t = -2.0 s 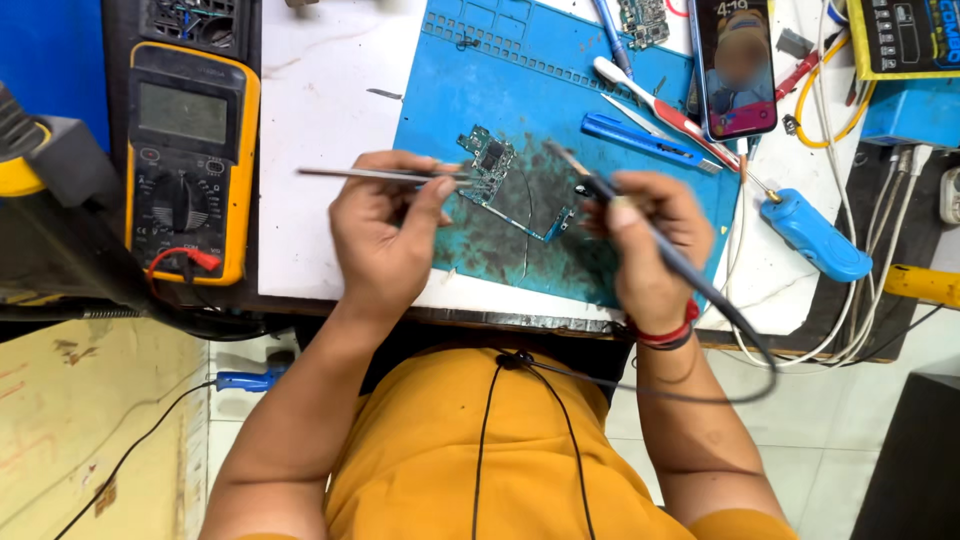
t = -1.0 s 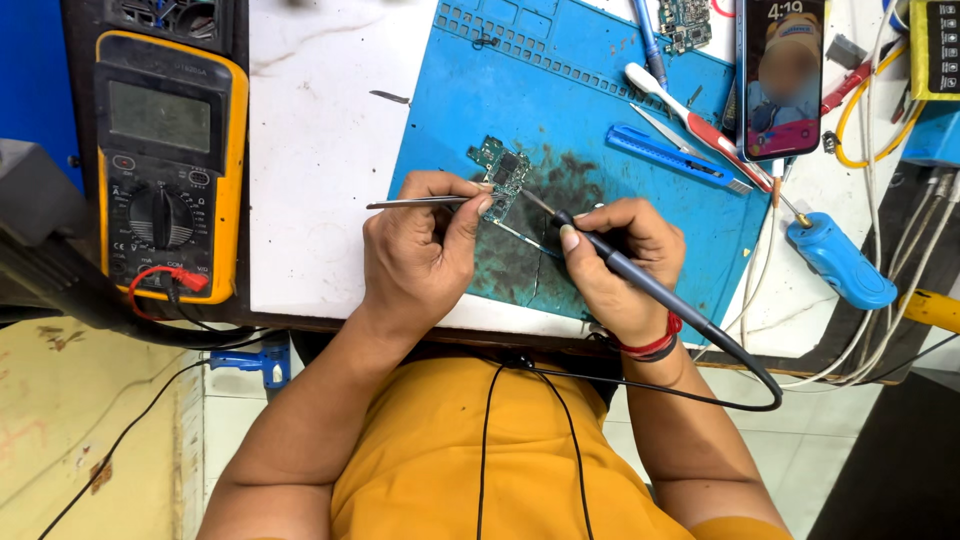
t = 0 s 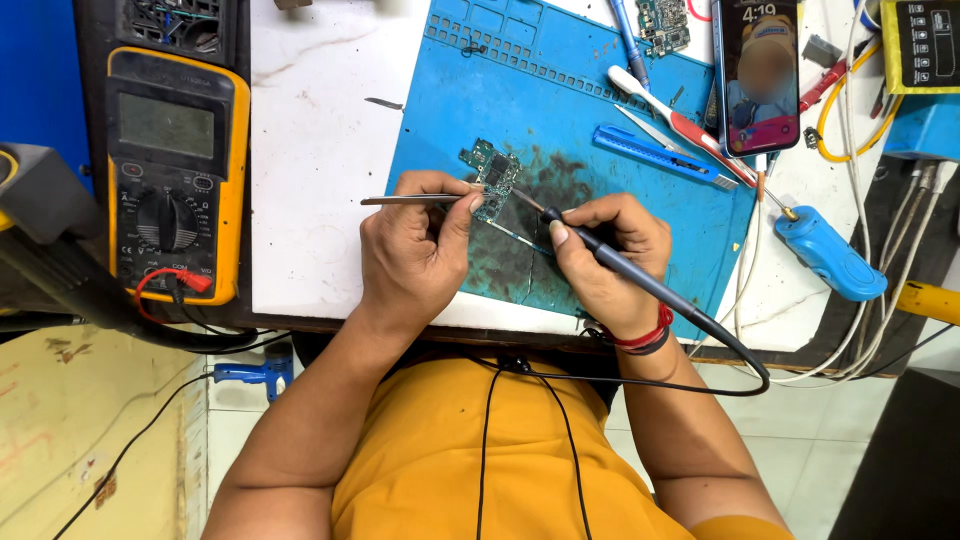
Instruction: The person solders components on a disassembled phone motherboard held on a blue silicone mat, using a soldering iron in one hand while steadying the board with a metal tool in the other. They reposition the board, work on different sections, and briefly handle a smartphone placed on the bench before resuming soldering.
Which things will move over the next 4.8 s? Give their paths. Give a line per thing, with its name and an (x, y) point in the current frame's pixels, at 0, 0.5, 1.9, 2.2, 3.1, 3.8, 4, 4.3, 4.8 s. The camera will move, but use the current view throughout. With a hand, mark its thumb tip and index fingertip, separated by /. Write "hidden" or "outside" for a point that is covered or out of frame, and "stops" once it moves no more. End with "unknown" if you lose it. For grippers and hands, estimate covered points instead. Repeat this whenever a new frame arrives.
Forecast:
dark grey soldering iron: (618, 264) (616, 263) (590, 312) (657, 295) (777, 111) (735, 213) (732, 207) (740, 210) (603, 270)
metal tweezers: (420, 198) (418, 198) (389, 257) (390, 241) (424, 190) (416, 193) stops
smartphone: (758, 72) (758, 72) (758, 72) (758, 72) (752, 50) (702, 156) (702, 154) (706, 154) (709, 161)
left hand: (476, 194)/(463, 192) (475, 192)/(461, 191) (445, 243)/(429, 237) (448, 226)/(435, 219) (476, 188)/(463, 184) (471, 190)/(458, 186) (471, 191)/(458, 187) stops
right hand: (560, 225)/(573, 220) (556, 224)/(569, 219) (531, 273)/(545, 264) (620, 232)/(614, 207) (715, 115)/(807, 43) (665, 200)/(744, 138) (668, 189)/(740, 134) (673, 173)/(761, 126) (547, 226)/(560, 213)

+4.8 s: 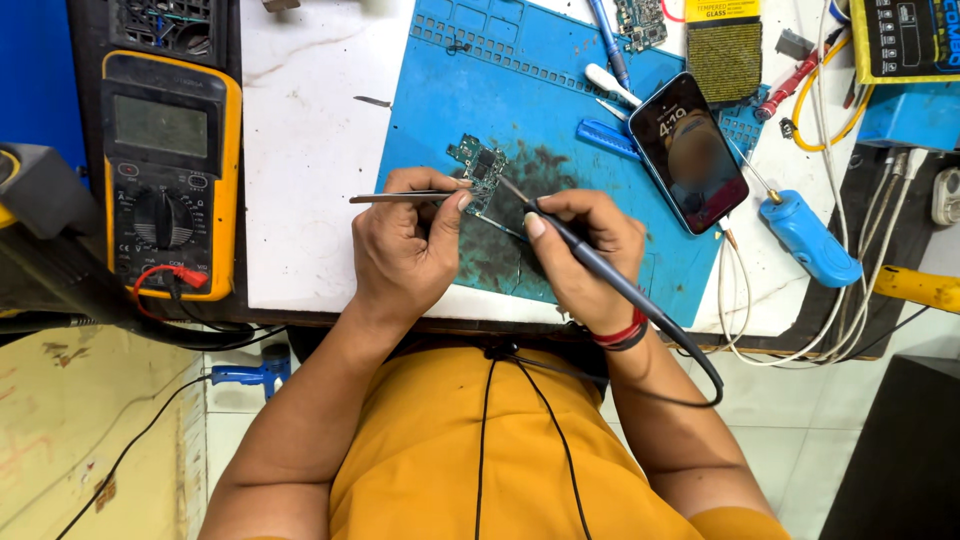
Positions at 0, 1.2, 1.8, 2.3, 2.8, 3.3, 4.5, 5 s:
dark grey soldering iron: (591, 261) (600, 264) (596, 261) (593, 255) (591, 254) (591, 254) (614, 247) (614, 247)

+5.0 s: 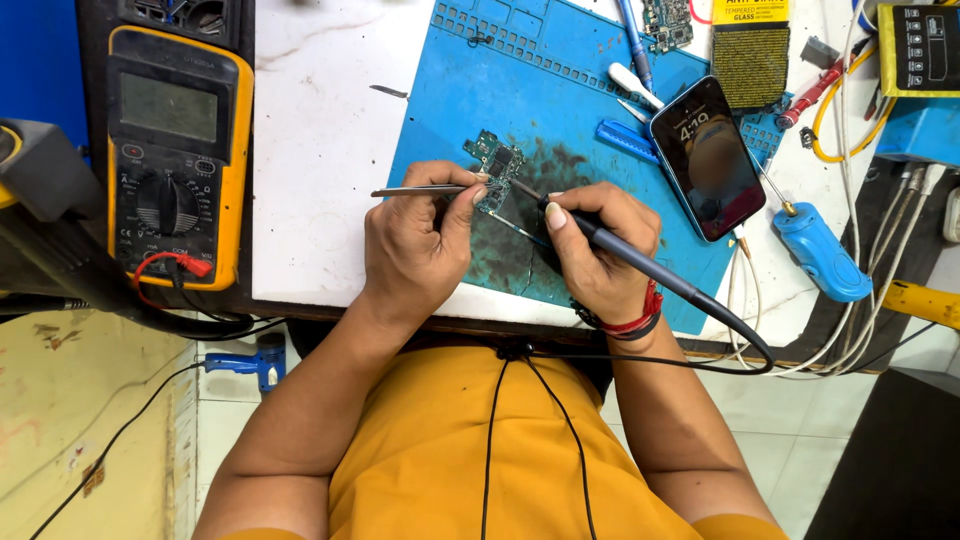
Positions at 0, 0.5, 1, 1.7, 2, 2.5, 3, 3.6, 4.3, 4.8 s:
dark grey soldering iron: (624, 251) (621, 249) (621, 250) (628, 250) (628, 250) (715, 224) (743, 222) (740, 215) (819, 161) (793, 19)
smartphone: (708, 159) (708, 159) (708, 159) (708, 159) (708, 159) (704, 154) (713, 151) (710, 149) (776, 75) outside
right hand: (553, 206)/(559, 203) (551, 204)/(557, 201) (550, 204)/(556, 201) (554, 206)/(561, 203) (559, 205)/(566, 201) (661, 195)/(743, 153) (678, 194)/(760, 155) (678, 198)/(757, 158) (751, 153)/(833, 105) (739, 39)/outside

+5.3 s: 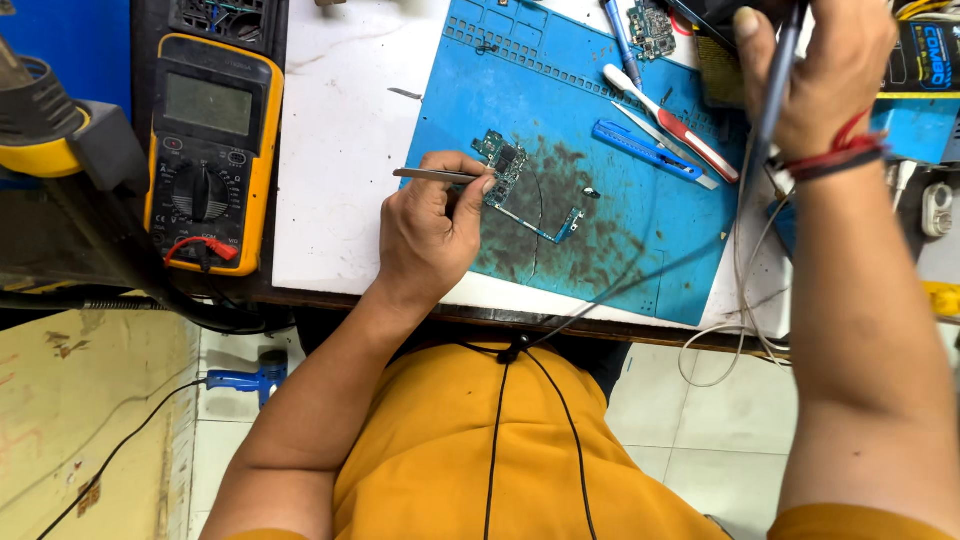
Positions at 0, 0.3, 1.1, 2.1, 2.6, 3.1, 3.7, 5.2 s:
dark grey soldering iron: (780, 75) (675, 212) (587, 245) (642, 161) (632, 222) (630, 216) (630, 216) (638, 215)
metal tweezers: (442, 175) (436, 172) hidden (462, 37) (465, 62) (479, 62) (477, 60) (476, 54)
right hand: (751, 31)/(773, 1) (637, 160)/(633, 134) (540, 214)/(563, 185) (589, 112)/(600, 90) (554, 187)/(560, 189) (555, 186)/(562, 185) stops

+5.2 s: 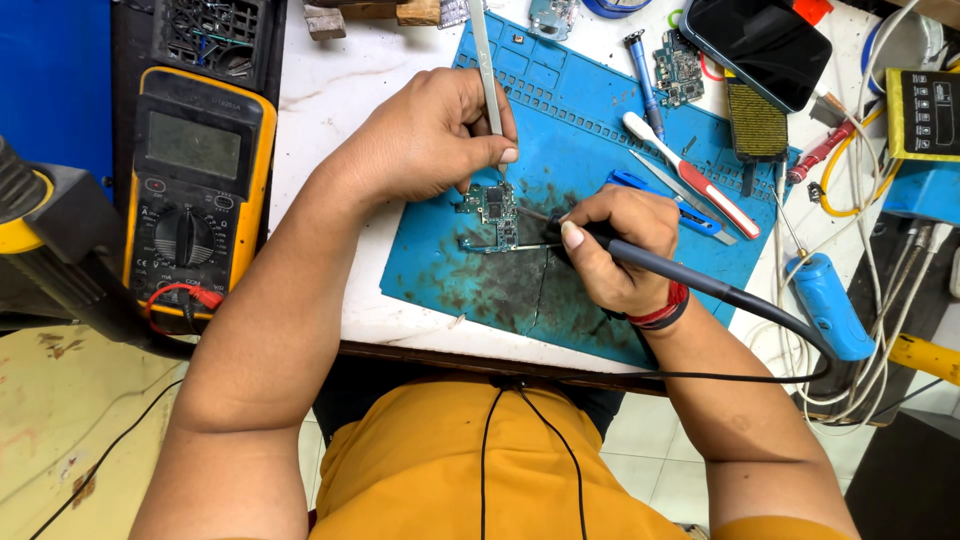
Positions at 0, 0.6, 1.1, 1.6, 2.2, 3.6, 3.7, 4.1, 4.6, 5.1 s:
dark grey soldering iron: (648, 261) (649, 263) (643, 263) (641, 262) (641, 262) (607, 292) (634, 275) (575, 331) hidden hidden
metal tweezers: (487, 78) (487, 77) (488, 77) (487, 79) (487, 79) (494, 61) (489, 64) (480, 70) (471, 93) (476, 100)
phone motherboard with long thin arm: (494, 212) (494, 212) (494, 212) (494, 212) (494, 212) (499, 188) stops
blue utility knife: (675, 208) (675, 208) (675, 208) (675, 208) (675, 208) (671, 220) (658, 199) (652, 189) stops
left hand: (510, 153)/(506, 143) (510, 154)/(506, 144) (511, 155)/(505, 145) (510, 154)/(506, 145) (511, 155)/(506, 145) (522, 138)/(517, 125) (526, 127)/(518, 115) (512, 141)/(508, 132) (494, 152)/(497, 142) (499, 153)/(497, 143)
right hand: (566, 225)/(576, 227) (567, 229)/(574, 230) (564, 229)/(572, 231) (564, 229)/(571, 231) (561, 231)/(568, 231) (570, 256)/(616, 213) (582, 242)/(632, 201) (543, 291)/(557, 264) outside outside

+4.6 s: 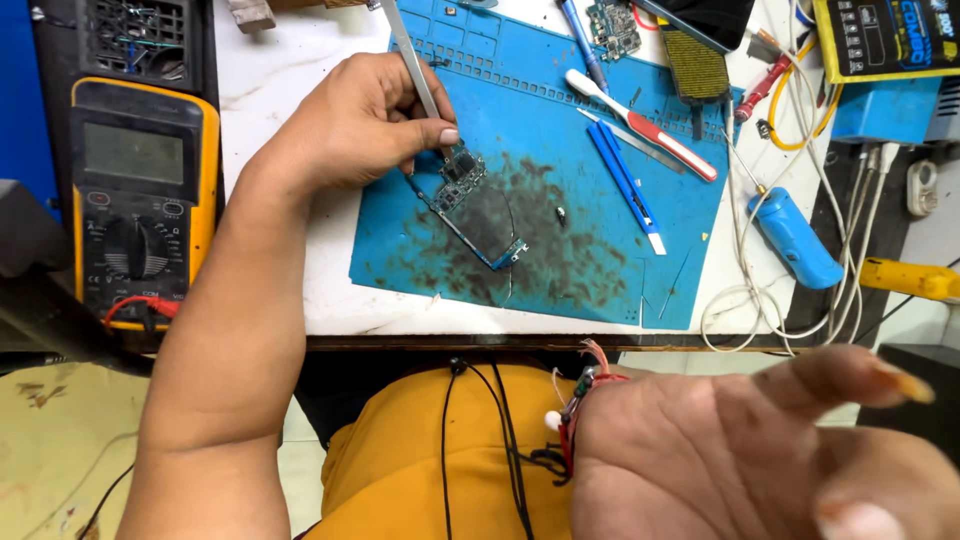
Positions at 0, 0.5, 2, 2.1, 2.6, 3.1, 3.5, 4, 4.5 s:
dark grey soldering iron: hidden hidden (616, 231) (615, 230) (603, 235) (602, 234) (601, 234) (598, 234) (639, 210)
left hand: (451, 135)/(452, 125) (455, 135)/(452, 125) (464, 149)/(462, 140) stops
right hand: outside/(773, 537) outside/(820, 534) (541, 202)/(550, 194) (538, 206)/(546, 197) (525, 213)/(532, 201) (527, 213)/(532, 202) (527, 213)/(530, 203) (527, 214)/(529, 204) (553, 185)/(568, 167)

